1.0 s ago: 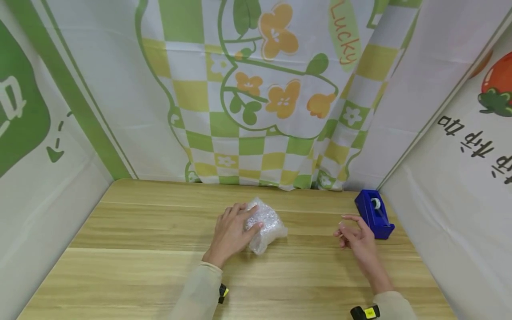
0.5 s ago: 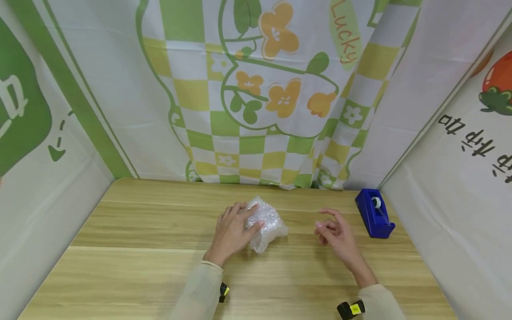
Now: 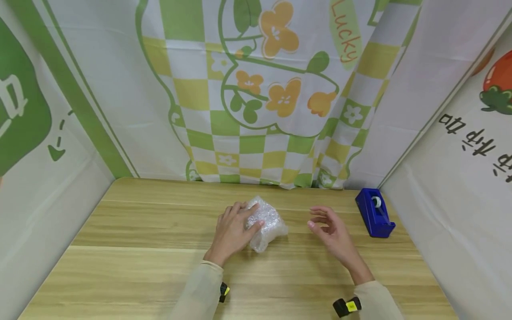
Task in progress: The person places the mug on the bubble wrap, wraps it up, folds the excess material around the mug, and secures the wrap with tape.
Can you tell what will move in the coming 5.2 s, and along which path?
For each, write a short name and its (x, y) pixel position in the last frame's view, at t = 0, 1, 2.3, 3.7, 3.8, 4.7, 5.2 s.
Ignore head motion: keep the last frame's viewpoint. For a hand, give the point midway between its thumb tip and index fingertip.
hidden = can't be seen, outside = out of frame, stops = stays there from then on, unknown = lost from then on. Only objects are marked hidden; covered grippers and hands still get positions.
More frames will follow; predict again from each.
strip of clear tape: (310, 216) (285, 211) (266, 213) stops
right hand: (302, 215) (277, 210) (259, 213) (260, 206) (260, 206) (262, 203) (261, 208)

